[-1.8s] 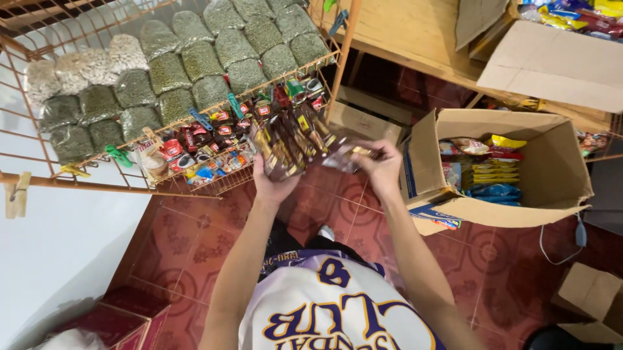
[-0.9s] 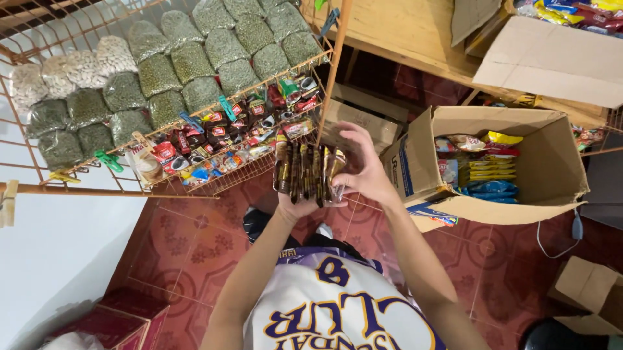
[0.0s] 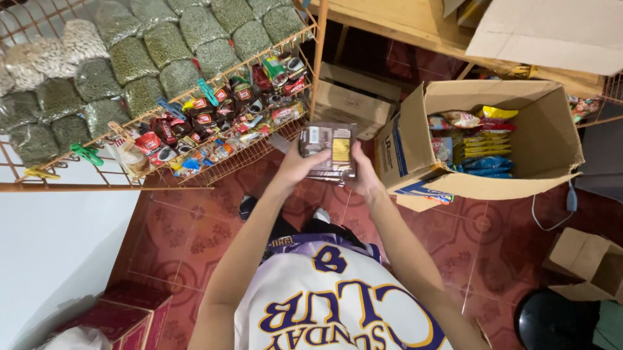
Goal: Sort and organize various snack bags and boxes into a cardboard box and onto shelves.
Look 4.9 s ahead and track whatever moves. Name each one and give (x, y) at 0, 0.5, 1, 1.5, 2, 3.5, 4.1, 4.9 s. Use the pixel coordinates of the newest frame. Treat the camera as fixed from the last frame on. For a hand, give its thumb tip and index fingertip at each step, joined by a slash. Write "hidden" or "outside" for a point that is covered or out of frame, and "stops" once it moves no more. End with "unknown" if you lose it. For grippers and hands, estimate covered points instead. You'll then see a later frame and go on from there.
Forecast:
stack of brown Energen sachets: (328, 153) (372, 130) (354, 137) (430, 144) (496, 146) (472, 147) (445, 170) (404, 204)
left hand: (329, 153)/(319, 137) (316, 125)/(314, 117) (305, 131)/(340, 126) (404, 112)/(431, 123) (498, 105)/(482, 111) (473, 133)/(433, 124) (445, 160)/(423, 157) (394, 193)/(392, 189)
right hand: (358, 141)/(334, 142) (395, 137)/(376, 128) (358, 180)/(393, 133) (448, 147)/(483, 119) (527, 153)/(504, 140) (482, 141)/(467, 129) (446, 162)/(443, 145) (391, 186)/(396, 180)

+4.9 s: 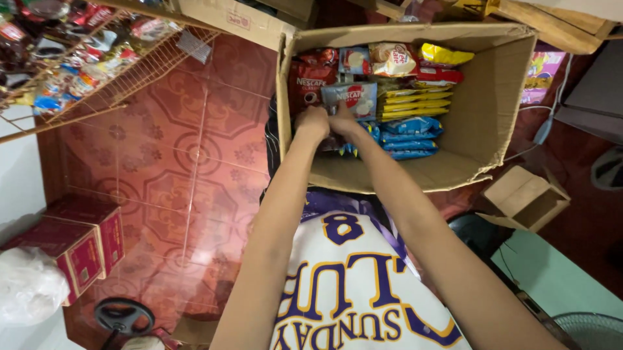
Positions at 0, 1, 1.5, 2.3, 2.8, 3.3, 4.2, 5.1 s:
stack of brown Energen sachets: (331, 139) (318, 136) (314, 133) (303, 143) (303, 143) (303, 143) hidden hidden
left hand: (320, 126)/(320, 120) (300, 118)/(299, 103) (300, 111)/(299, 108) (308, 99)/(312, 84) (322, 96)/(321, 74) (298, 100)/(286, 70) (110, 91)/(105, 63) (244, 118)/(254, 106)
right hand: (317, 118)/(329, 106) (328, 141)/(318, 111) (330, 135)/(317, 117) (369, 105)/(365, 91) (366, 103)/(363, 85) (349, 104)/(344, 92) (180, 104)/(176, 90) (257, 126)/(259, 114)

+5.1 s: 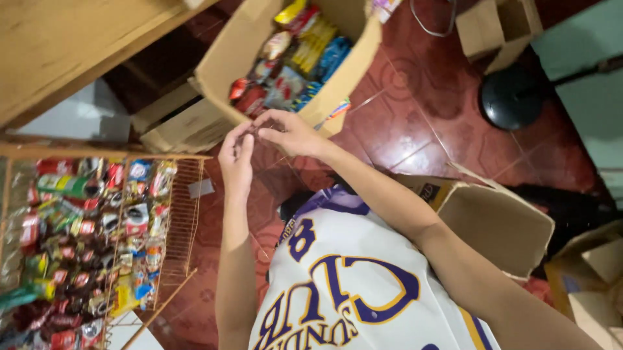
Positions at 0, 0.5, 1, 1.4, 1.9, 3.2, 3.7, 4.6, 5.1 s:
small empty cardboard box: (498, 27) (498, 27) (498, 27) (498, 27) (498, 27) (475, 42) outside (451, 69) (386, 59)
left hand: (249, 136)/(248, 124) (362, 108)/(363, 99) (446, 97)/(447, 90) (457, 97)/(456, 90) (459, 99)/(462, 88) (400, 110)/(396, 112) (459, 37)/(448, 46) (416, 176)/(380, 168) (398, 183)/(346, 189)
right hand: (262, 132)/(256, 125) (377, 108)/(371, 103) (451, 115)/(447, 112) (449, 117)/(445, 120) (450, 108)/(456, 106) (471, 90)/(471, 84) outside (545, 67)/outside (447, 5)/outside

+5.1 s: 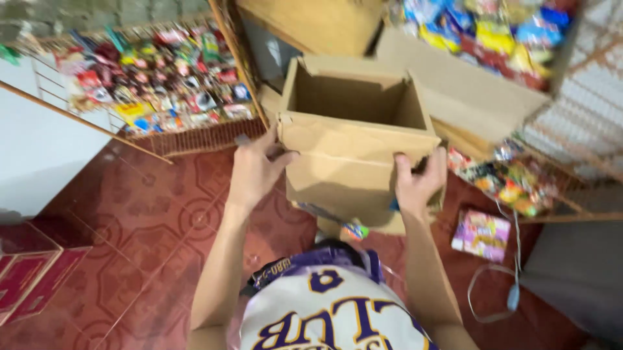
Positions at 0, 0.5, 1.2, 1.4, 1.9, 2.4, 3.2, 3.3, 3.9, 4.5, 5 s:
small empty cardboard box: (358, 126) (329, 13) outside outside outside outside outside outside outside outside outside
left hand: (295, 153)/(282, 117) (273, 66)/(255, 28) (261, 29)/outside (267, 24)/outside (283, 8)/outside outside outside outside outside outside outside
right hand: (397, 149)/(418, 144) (356, 80)/(378, 70) (332, 55)/(349, 49) (333, 42)/(349, 35) (344, 17)/(363, 6) (353, 34)/(381, 27) (363, 2)/outside outside outside outside outside

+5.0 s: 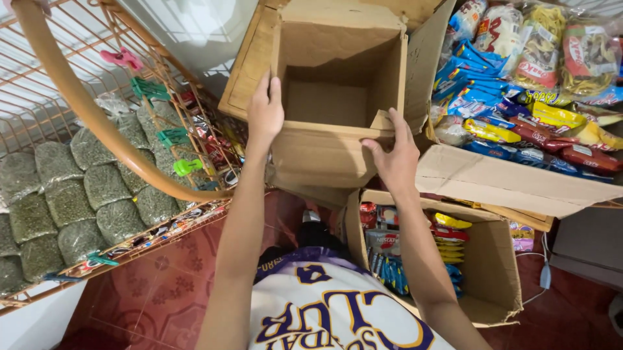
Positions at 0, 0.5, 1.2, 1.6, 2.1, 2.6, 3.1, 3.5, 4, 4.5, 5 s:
knotted bag of green mung beans: (128, 133) (128, 133) (128, 133) (128, 133) (128, 133) (135, 131) (199, 208) (310, 174) (333, 69) (322, 81) hidden
left hand: (274, 79)/(268, 67) (282, 110)/(274, 81) (135, 227)/(132, 217) (135, 172)/(108, 154) (153, 165)/(117, 137) (150, 156)/(93, 134) (207, 231)/(214, 201) (317, 201)/(310, 165) (330, 59)/(318, 57) (299, 60)/(312, 40) (304, 79)/(319, 54)
right hand: (362, 143)/(393, 110) (348, 147)/(387, 111) (147, 236)/(140, 226) (137, 142)/(132, 130) (128, 128)/(145, 96) (152, 141)/(136, 121) (209, 217)/(210, 183) (333, 168)/(339, 145) (339, 51)/(339, 45) (310, 61)/(308, 63) (318, 76)/(315, 76)

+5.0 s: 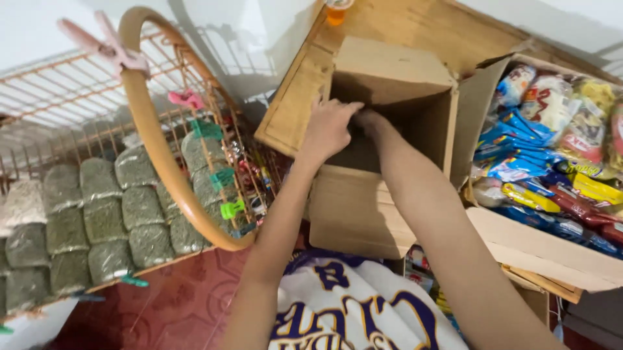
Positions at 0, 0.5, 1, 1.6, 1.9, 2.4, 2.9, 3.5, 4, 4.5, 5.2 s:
bag of green mung beans: (167, 197) (167, 197) (167, 197) (167, 197) (167, 197) (167, 197) (167, 197) (167, 197) (165, 194) (164, 212) (185, 290)
left hand: (342, 128)/(360, 106) (330, 124)/(344, 108) (333, 129)/(346, 114) (344, 107)/(356, 92) (381, 162)/(386, 137) (280, 343)/(298, 298) (171, 218)/(155, 199) (186, 201)/(157, 175) (187, 201)/(150, 175) (195, 208)/(168, 189) (212, 266)/(213, 252)
right hand: (346, 110)/(343, 108) (348, 124)/(338, 120) (342, 119)/(336, 114) (374, 128)/(364, 111) (382, 185)/(379, 163) outside/(296, 322) (170, 267)/(171, 257) (181, 182)/(183, 154) (186, 190)/(182, 175) (180, 215)/(170, 194) (206, 279)/(214, 256)

